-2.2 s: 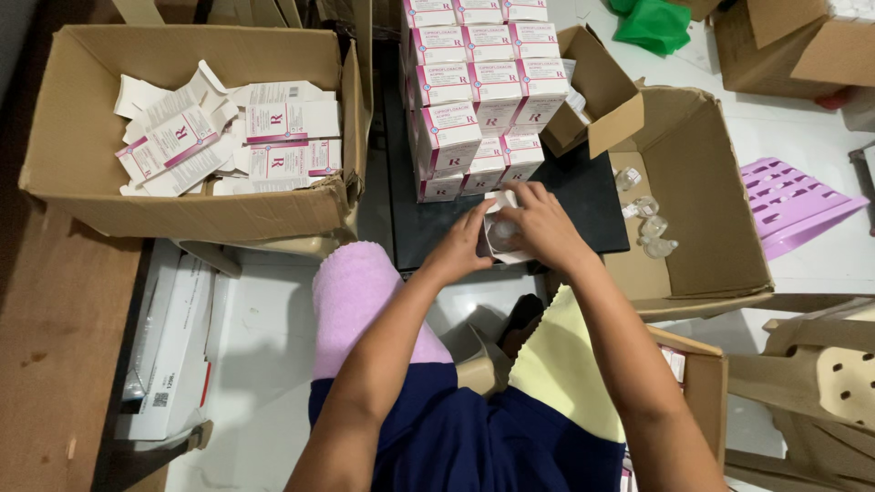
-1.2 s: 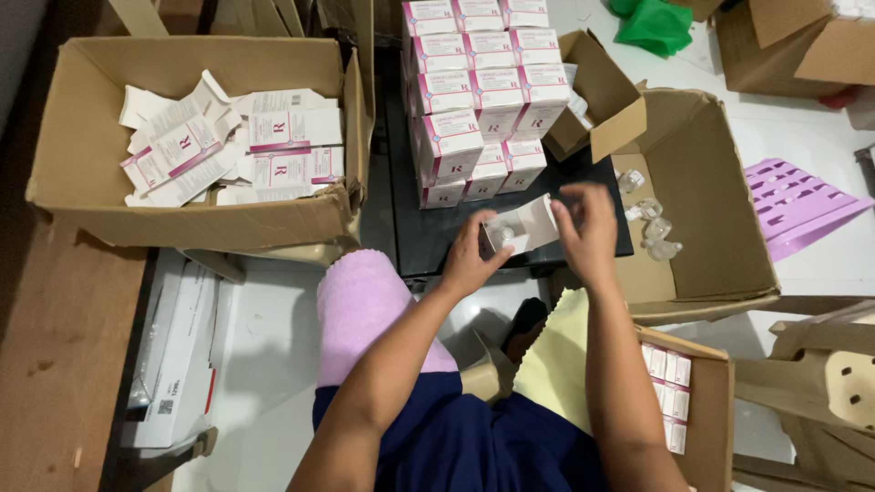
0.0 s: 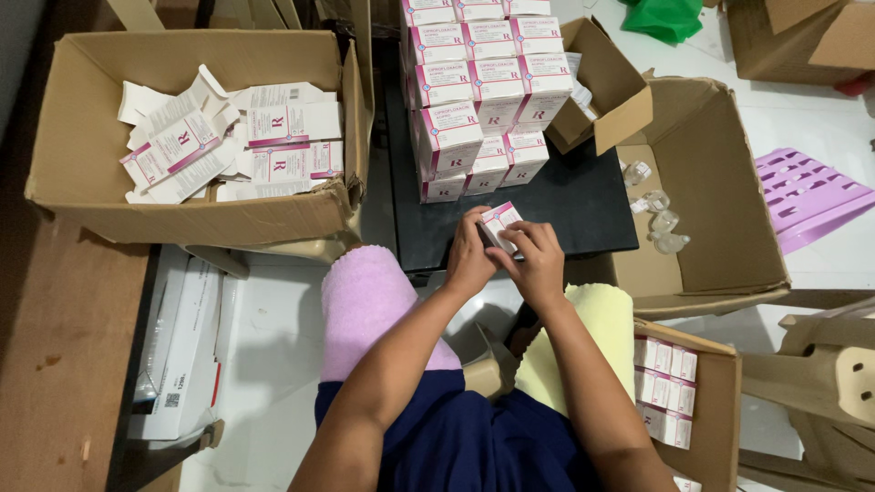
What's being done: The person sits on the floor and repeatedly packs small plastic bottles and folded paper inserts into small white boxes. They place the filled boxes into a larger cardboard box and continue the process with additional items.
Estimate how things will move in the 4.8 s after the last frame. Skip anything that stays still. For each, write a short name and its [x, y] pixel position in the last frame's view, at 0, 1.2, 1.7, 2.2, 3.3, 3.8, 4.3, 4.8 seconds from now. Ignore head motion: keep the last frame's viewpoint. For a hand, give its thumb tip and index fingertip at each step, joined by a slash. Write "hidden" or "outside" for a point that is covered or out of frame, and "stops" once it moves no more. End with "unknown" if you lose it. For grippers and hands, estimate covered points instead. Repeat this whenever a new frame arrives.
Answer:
white and pink carton: [500, 228] [510, 124] [505, 134] stops
white and pink carton: [294, 123] [294, 123] [290, 110] [276, 101] [520, 265] [504, 280] [515, 264] [518, 216]
left hand: [511, 251]/[482, 215] [457, 184]/[420, 156] [302, 121]/[284, 87] [304, 124]/[305, 90] [523, 263]/[521, 225] [509, 269]/[507, 225] [483, 248]/[499, 201] [536, 242]/[510, 192]
right hand: [490, 251]/[504, 234] [512, 156]/[524, 117] [473, 211]/[469, 196] [459, 259]/[456, 234] [578, 232]/[579, 208] [552, 252]/[546, 244] [553, 238]/[555, 222] [588, 230]/[583, 224]

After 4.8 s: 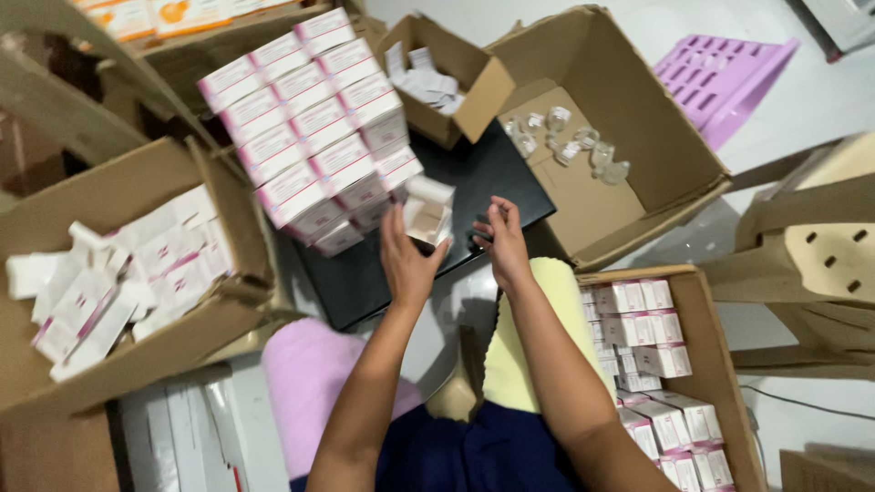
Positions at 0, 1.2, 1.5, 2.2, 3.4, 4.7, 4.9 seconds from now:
white and pink carton: [427, 219] [455, 225] stops
clear plastic bottle: hidden [510, 122] [533, 149] [583, 126] [496, 173] [479, 177] [479, 177]
clear plastic bottle: hidden [498, 139] [498, 139] [507, 130] [543, 194] [524, 204] [523, 205]
folded paper insert: hidden hidden hidden hidden hidden [561, 163] [535, 174]
left hand: [446, 242]/[397, 207] [576, 119]/[573, 107] [575, 114]/[572, 100] [593, 133]/[572, 108] [509, 164]/[487, 156] [540, 219]/[504, 190] [537, 230]/[501, 197]
right hand: [496, 207]/[493, 200] [512, 143]/[514, 122] [520, 142]/[520, 137] [505, 137]/[503, 115] [532, 192]/[517, 178] [578, 167]/[579, 150] [558, 199]/[556, 179]

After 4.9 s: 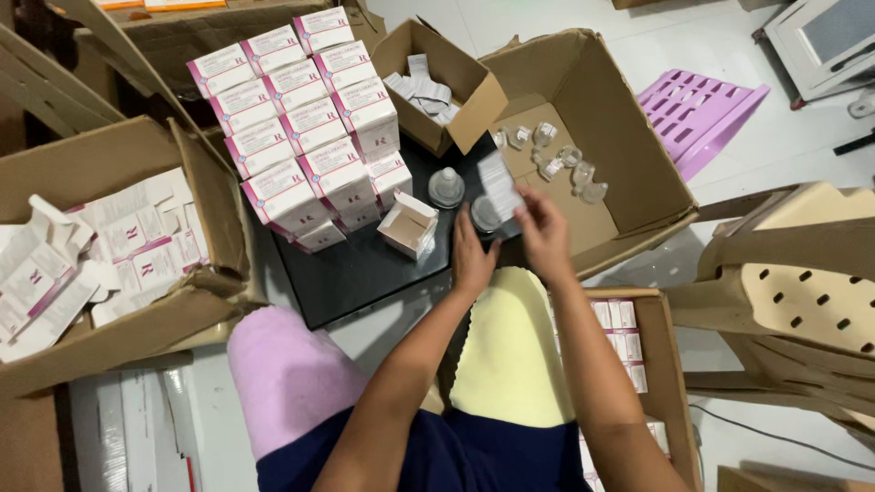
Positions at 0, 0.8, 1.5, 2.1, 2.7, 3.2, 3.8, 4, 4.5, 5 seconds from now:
white and pink carton: [409, 225] [409, 225] [409, 225] [422, 208] [415, 250] [413, 247] [401, 235] [402, 235] [409, 237] [409, 241]
clear plastic bottle: [487, 215] [492, 210] [498, 222] [449, 251] [408, 261] [401, 250] [394, 241] [394, 245] stops
folded paper insert: [498, 184] [499, 225] [500, 236] [432, 264] hidden hidden hidden hidden hidden hidden
left hand: [498, 240]/[464, 204] [504, 235]/[477, 189] [508, 241]/[487, 193] [429, 246]/[392, 212] [399, 285]/[381, 232] [397, 283]/[381, 223] [393, 272]/[371, 215] [393, 274]/[374, 216] [393, 277]/[377, 218] [396, 278]/[381, 219]
right hand: [519, 213]/[518, 193] [518, 221]/[519, 212] [506, 241]/[497, 198] [448, 288]/[448, 230] [421, 281]/[397, 243] [420, 274]/[382, 231] [418, 255]/[375, 224] [414, 257]/[375, 227] [405, 267]/[385, 241] [403, 268]/[383, 233]

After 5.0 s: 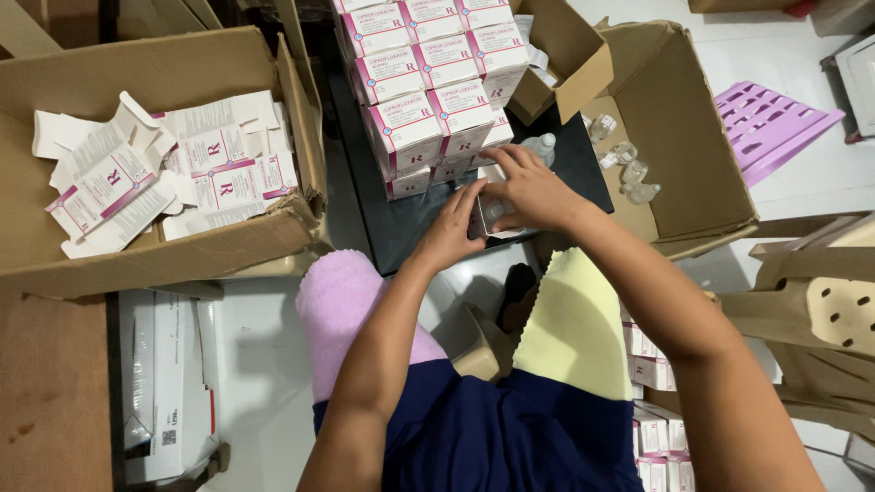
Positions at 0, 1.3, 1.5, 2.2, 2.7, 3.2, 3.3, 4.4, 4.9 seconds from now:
white and pink carton: [498, 206] [495, 211] [490, 206] [491, 206] [489, 208] [493, 208] [494, 207] [525, 113] [511, 99]
left hand: [483, 240]/[483, 178] [497, 226]/[484, 196] [498, 238]/[472, 185] [497, 232]/[475, 192] [502, 235]/[474, 191] [495, 240]/[468, 193] [495, 242]/[465, 192] [433, 187]/[380, 171] [413, 164]/[369, 139]
right hand: [498, 230]/[484, 192] [510, 195]/[516, 185] [491, 218]/[497, 207] [490, 215]/[496, 208] [490, 213]/[495, 208] [488, 242]/[488, 216] [489, 247]/[488, 218] [533, 137]/[539, 95] [509, 127]/[524, 94]

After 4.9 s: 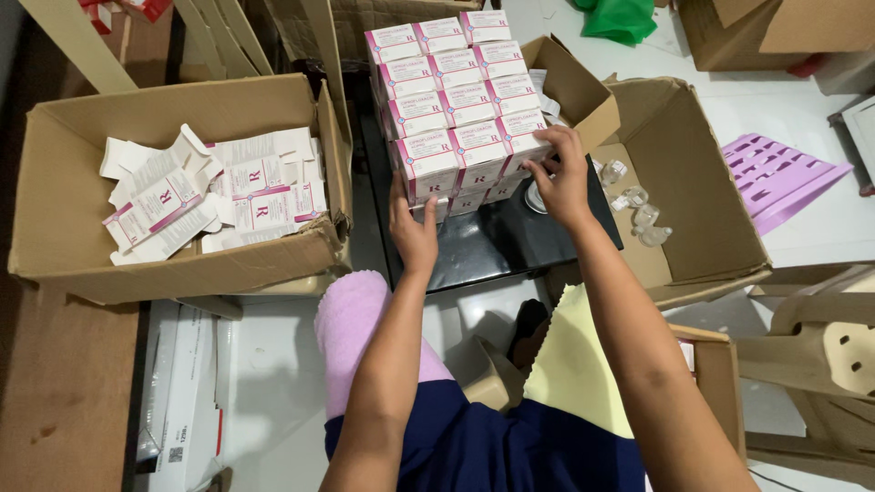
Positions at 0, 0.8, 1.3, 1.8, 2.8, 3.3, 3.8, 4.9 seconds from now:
white and pink carton: [272, 209] [272, 209] [272, 209] [266, 207] [508, 244] [502, 268] [494, 287] [510, 291]
left hand: [435, 196]/[397, 173] [436, 197]/[398, 172] [380, 195]/[344, 168] [304, 185]/[306, 183] [499, 257]/[495, 225] [511, 274]/[487, 233] [477, 244]/[492, 241] [515, 299]/[501, 247]
right hand: [524, 166]/[538, 136] [506, 175]/[529, 130] [504, 181]/[528, 153] [467, 254]/[468, 236] [550, 253]/[551, 206] [543, 237]/[533, 216] [529, 259]/[529, 223] [553, 240]/[542, 238]

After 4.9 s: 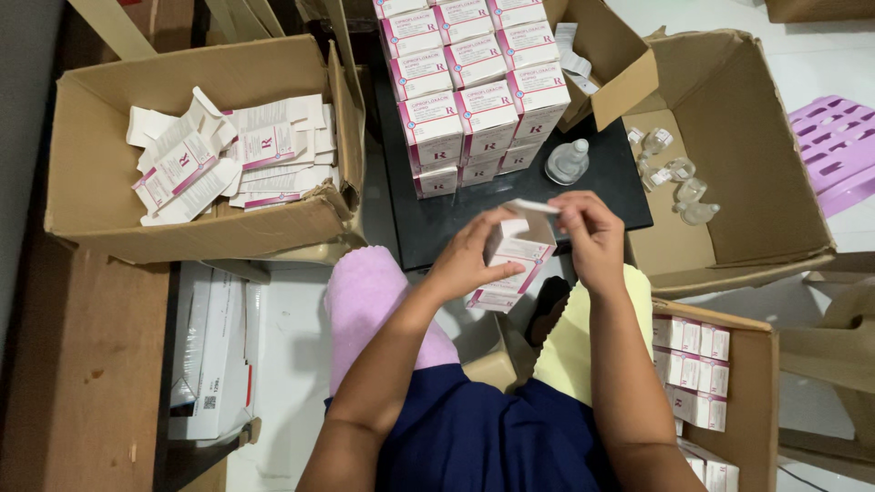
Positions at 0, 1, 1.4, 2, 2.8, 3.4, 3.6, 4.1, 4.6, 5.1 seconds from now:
white and pink carton: [514, 260] [510, 223] [479, 188] [491, 187] [498, 195] stops
folded paper insert: hidden hidden hidden [569, 40] [563, 192] [566, 201] [565, 201] [562, 181] [573, 183] [569, 191]
left hand: [521, 269]/[509, 214] [516, 250]/[490, 205] [492, 220]/[477, 194] [499, 218]/[467, 184] [561, 265]/[554, 230] [566, 225]/[566, 193] [552, 200]/[550, 187] [566, 205]/[540, 182] [579, 196]/[551, 155] [573, 202]/[552, 163]
right hand: [564, 207]/[553, 205] [557, 205]/[536, 204] [608, 88]/[611, 86] [568, 59]/[563, 53] [578, 198]/[569, 189] [575, 208]/[576, 200] [576, 213]/[579, 202] [592, 195]/[593, 191] [595, 185]/[594, 177] [578, 194]/[591, 161]

